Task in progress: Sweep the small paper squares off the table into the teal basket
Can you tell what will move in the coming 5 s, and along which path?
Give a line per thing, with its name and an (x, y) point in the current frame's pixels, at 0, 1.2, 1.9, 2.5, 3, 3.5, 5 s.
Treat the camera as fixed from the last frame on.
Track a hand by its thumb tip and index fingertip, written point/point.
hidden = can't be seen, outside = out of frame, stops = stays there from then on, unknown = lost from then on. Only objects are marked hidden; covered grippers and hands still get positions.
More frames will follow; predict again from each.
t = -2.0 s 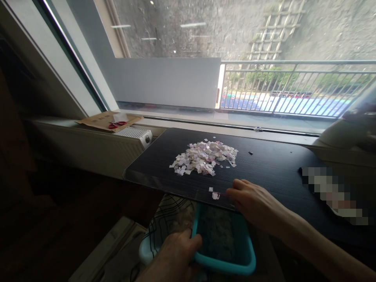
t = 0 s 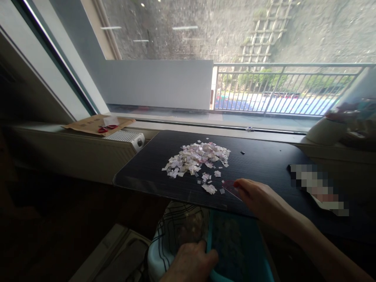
teal plastic basket: (238, 247) (246, 251) (245, 251) (244, 252) (243, 252) (242, 253) (240, 254)
translucent pink ruler: (231, 190) (226, 187) (234, 198) (234, 196) (232, 193) (234, 194) (249, 205)
left hand: (206, 281)/(209, 269) outside/(216, 271) outside/(216, 271) (214, 281)/(217, 271) outside/(216, 272) outside/(215, 272) (207, 281)/(213, 273)
right hand: (238, 191)/(236, 195) (232, 188)/(229, 193) (242, 195)/(242, 202) (243, 192)/(240, 197) (239, 192)/(232, 191) (242, 191)/(237, 194) (258, 203)/(254, 207)

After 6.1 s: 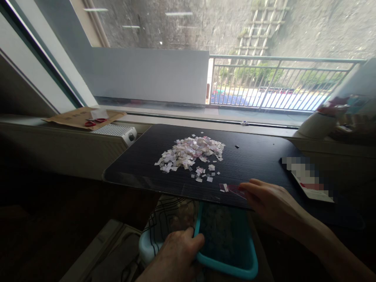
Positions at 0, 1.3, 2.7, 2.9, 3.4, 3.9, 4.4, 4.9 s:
teal plastic basket: (226, 239) (226, 238) (235, 240) (233, 240) (233, 241) (225, 240) (221, 237) (223, 236)
translucent pink ruler: (234, 190) (235, 204) (208, 184) (210, 188) (211, 189) (225, 187) (227, 185) (236, 187)
left hand: (193, 266)/(198, 258) (196, 260)/(200, 257) (204, 272)/(211, 261) (202, 274)/(208, 262) (202, 274)/(208, 262) (193, 266)/(198, 257) (190, 259)/(194, 253) (190, 258)/(196, 253)
right hand: (246, 192)/(237, 191) (251, 205)/(242, 208) (214, 187)/(210, 189) (219, 186)/(213, 188) (223, 188)/(217, 191) (233, 187)/(231, 192) (237, 183)/(229, 186) (248, 188)/(240, 189)

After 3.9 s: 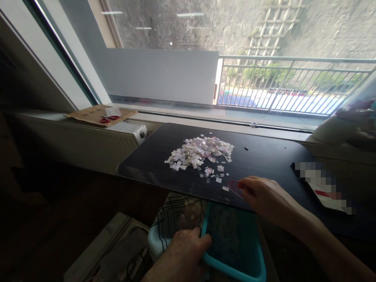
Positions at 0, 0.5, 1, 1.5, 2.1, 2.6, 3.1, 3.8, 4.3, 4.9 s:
translucent pink ruler: (235, 188) (237, 186) (246, 189) (246, 191) (223, 182) (223, 182) (216, 202) (245, 198) (234, 173) (233, 179)
left hand: (201, 264)/(205, 256) (197, 256)/(201, 251) (198, 256)/(203, 252) (199, 254)/(203, 250) (203, 257)/(208, 252) (205, 258)/(211, 250) (210, 262)/(216, 252) (206, 258)/(210, 252) (201, 260)/(205, 253) (198, 258)/(204, 253)
right hand: (243, 188)/(240, 194) (248, 185)/(239, 187) (260, 191)/(250, 191) (258, 195)/(249, 196) (230, 183)/(227, 187) (232, 187)/(228, 190) (231, 205)/(226, 212) (261, 204)/(252, 203) (243, 173)/(236, 173) (243, 180)/(238, 183)

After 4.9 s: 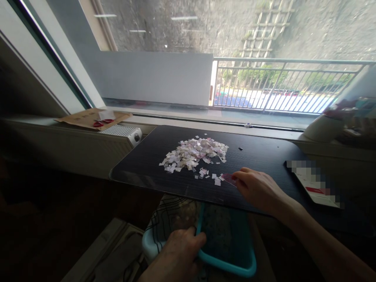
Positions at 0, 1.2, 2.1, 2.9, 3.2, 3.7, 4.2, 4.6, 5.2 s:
translucent pink ruler: (228, 179) (221, 183) (239, 203) (230, 197) (216, 193) (209, 173) (211, 177) stops
right hand: (237, 180)/(233, 183) (230, 183)/(225, 187) (253, 203)/(243, 206) (242, 198)/(237, 205) (230, 193)/(224, 197) (217, 177)/(214, 180) (217, 175)/(212, 177) (221, 176)/(218, 178) (219, 174)/(217, 178)

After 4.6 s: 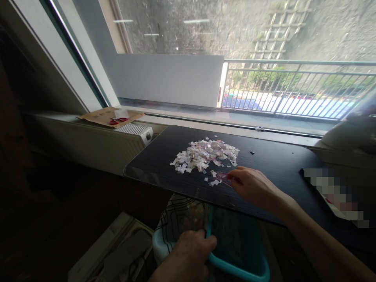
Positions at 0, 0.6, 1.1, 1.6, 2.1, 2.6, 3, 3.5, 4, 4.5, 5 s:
translucent pink ruler: (223, 179) (224, 178) (226, 182) (212, 179) (225, 179) (232, 192) (227, 189) (225, 189) (237, 186) (227, 190) (248, 194)
right hand: (233, 179)/(229, 182) (231, 177)/(228, 182) (235, 184)/(230, 188) (221, 179)/(221, 187) (232, 181)/(230, 186) (242, 190)/(237, 196) (238, 188)/(232, 192) (236, 189)/(231, 194) (247, 187)/(243, 192) (236, 190)/(235, 197) (258, 195)/(255, 203)

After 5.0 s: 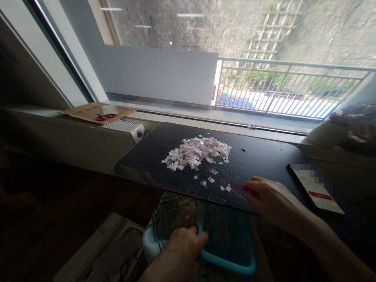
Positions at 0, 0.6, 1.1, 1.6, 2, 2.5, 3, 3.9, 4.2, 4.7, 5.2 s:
teal plastic basket: (227, 237) (226, 236) (227, 237) (228, 236) (231, 238) (223, 239) (233, 243) (232, 240) (233, 241) (232, 240) (212, 229)
translucent pink ruler: (238, 190) (214, 179) (237, 193) (235, 189) (242, 204) (207, 189) (197, 193) (215, 178) (208, 181) (207, 191) (221, 190)
left hand: (197, 259)/(202, 253) (193, 261)/(202, 253) (196, 257)/(202, 252) (198, 257)/(201, 251) (199, 258)/(204, 254) (192, 267)/(195, 258) (203, 267)/(204, 258) (203, 267)/(204, 256) (202, 267)/(206, 257) (195, 262)/(203, 255) (186, 251)/(186, 248)
right hand: (247, 191)/(245, 198) (223, 181)/(221, 187) (247, 192)/(244, 199) (249, 190)/(242, 195) (259, 209)/(254, 218) (217, 191)/(216, 199) (208, 191)/(207, 199) (223, 177)/(221, 181) (218, 183)/(216, 190) (219, 192)/(215, 199) (234, 190)/(230, 196)

